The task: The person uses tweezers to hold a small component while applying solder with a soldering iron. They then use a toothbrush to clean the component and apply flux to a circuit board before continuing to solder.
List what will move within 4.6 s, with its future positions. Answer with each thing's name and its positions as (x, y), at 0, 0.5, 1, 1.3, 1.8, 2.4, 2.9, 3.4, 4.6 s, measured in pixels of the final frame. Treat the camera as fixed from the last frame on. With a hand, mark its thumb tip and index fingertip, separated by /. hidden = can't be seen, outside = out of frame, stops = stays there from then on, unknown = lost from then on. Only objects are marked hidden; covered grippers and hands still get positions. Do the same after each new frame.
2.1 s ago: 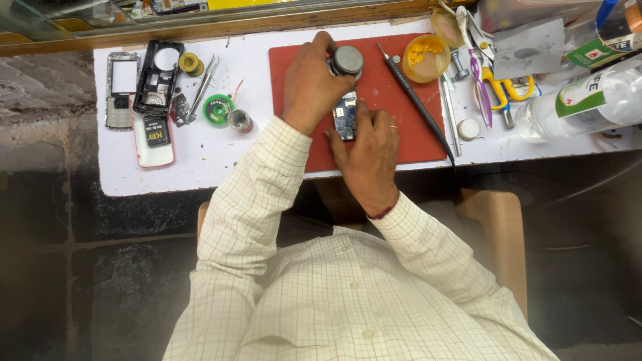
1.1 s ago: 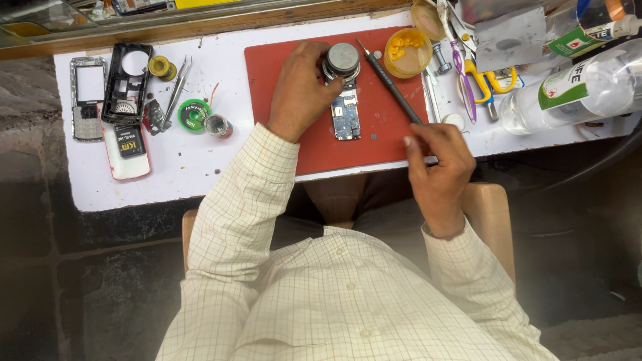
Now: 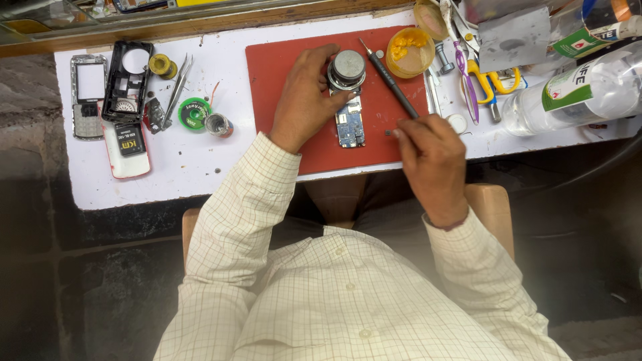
silver craft knife: (434, 96) (434, 96) (434, 96) (449, 84) (526, 80) (476, 64) (462, 60) (477, 56) (448, 122)
left hand: (354, 93)/(338, 42) (353, 89)/(340, 49) (349, 100)/(336, 47) (347, 97)/(334, 50) (335, 118)/(322, 82) (339, 139)/(336, 117) (340, 141)/(338, 120) (340, 142)/(337, 121) (342, 143)/(339, 130)
right hand: (400, 130)/(401, 122) (461, 88)/(463, 79) (439, 86)/(443, 76) (441, 107)/(447, 91) (507, 90)/(506, 75) (448, 74)/(449, 67) (446, 72)/(435, 61) (456, 75)/(451, 61) (460, 133)/(457, 125)

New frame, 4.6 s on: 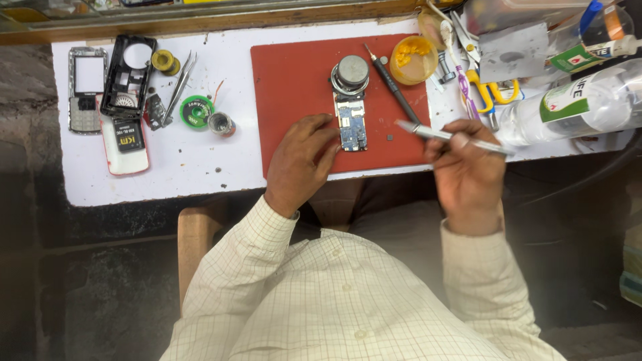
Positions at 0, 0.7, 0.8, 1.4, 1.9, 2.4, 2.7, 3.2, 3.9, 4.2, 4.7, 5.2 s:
silver craft knife: (453, 138) (391, 170) (389, 169) (385, 169) (387, 169) (386, 170) (386, 167) (388, 168) (384, 168) (388, 168) (390, 166) (428, 174)
right hand: (456, 139)/(454, 131) (377, 162)/(380, 154) (376, 159)/(379, 153) (374, 160)/(375, 153) (375, 159)/(377, 153) (374, 161)/(375, 155) (375, 158)/(376, 153) (375, 158)/(378, 152) (373, 159)/(376, 153) (376, 159)/(379, 152) (376, 158)/(378, 152) (409, 164)/(416, 156)

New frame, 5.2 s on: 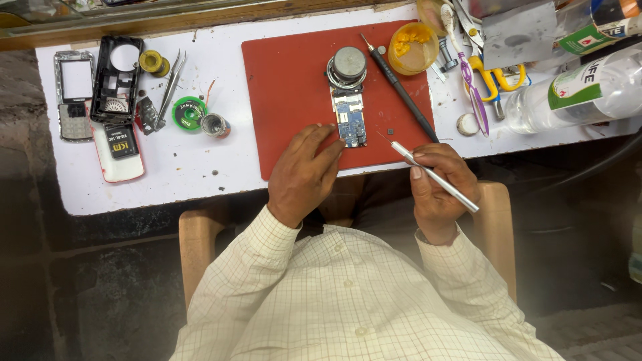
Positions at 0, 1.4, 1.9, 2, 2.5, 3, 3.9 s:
silver craft knife: (432, 174) outside outside outside outside (562, 238) (439, 229)
flux paste syringe: hidden hidden hidden hidden hidden (452, 213) (372, 207)
left hand: (338, 153)/(340, 142) (332, 151)/(334, 141) (326, 150)/(327, 139) (323, 151)/(323, 141) (317, 156)/(318, 144) (372, 220)/(364, 190) (323, 194)/(326, 195)
right hand: (413, 165)/(419, 156) (586, 116)/outside outside unknown

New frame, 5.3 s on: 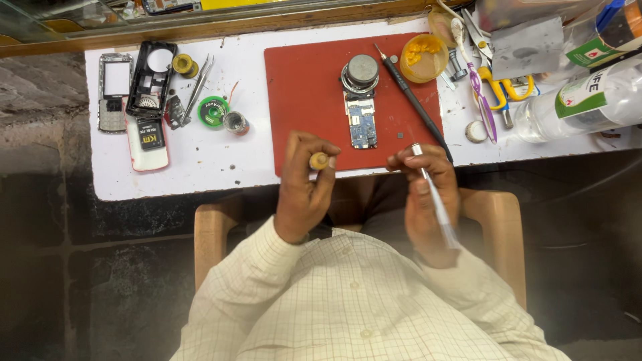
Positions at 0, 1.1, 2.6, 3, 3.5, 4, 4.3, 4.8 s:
silver craft knife: (434, 195) (421, 181) (371, 177) (376, 173) (378, 174) stops
flux paste syringe: (319, 161) (290, 120) (299, 114) (304, 117) stops
left hand: (330, 160)/(331, 152) (304, 124)/(305, 128) (295, 101)/(319, 111) (303, 100)/(325, 113) stops
right hand: (415, 184)/(408, 167) (388, 172)/(381, 153) (329, 159)/(348, 143) (333, 159)/(353, 144) stops

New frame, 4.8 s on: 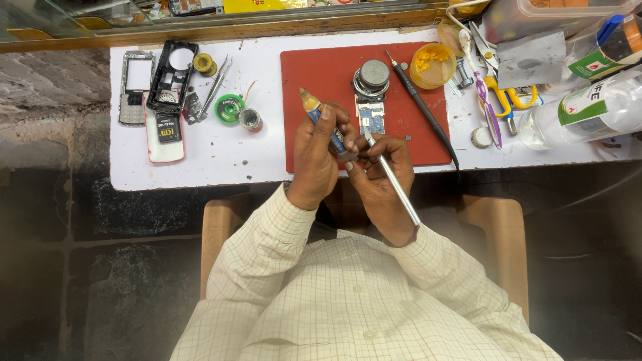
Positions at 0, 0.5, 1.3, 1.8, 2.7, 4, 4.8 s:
silver craft knife: (393, 178) (424, 170) (419, 158) (425, 164) (411, 175) stops
flux paste syringe: (325, 125) (324, 139) (332, 145) (331, 147) (361, 183) stops
left hand: (323, 111)/(343, 123) (343, 141)/(334, 144) (348, 148)/(337, 151) (348, 148)/(335, 150) (342, 187)/(357, 147) stops
right hand: (349, 166)/(370, 152) (385, 149)/(393, 133) (373, 147)/(376, 133) (378, 158)/(382, 142) (398, 166)/(402, 159) stops

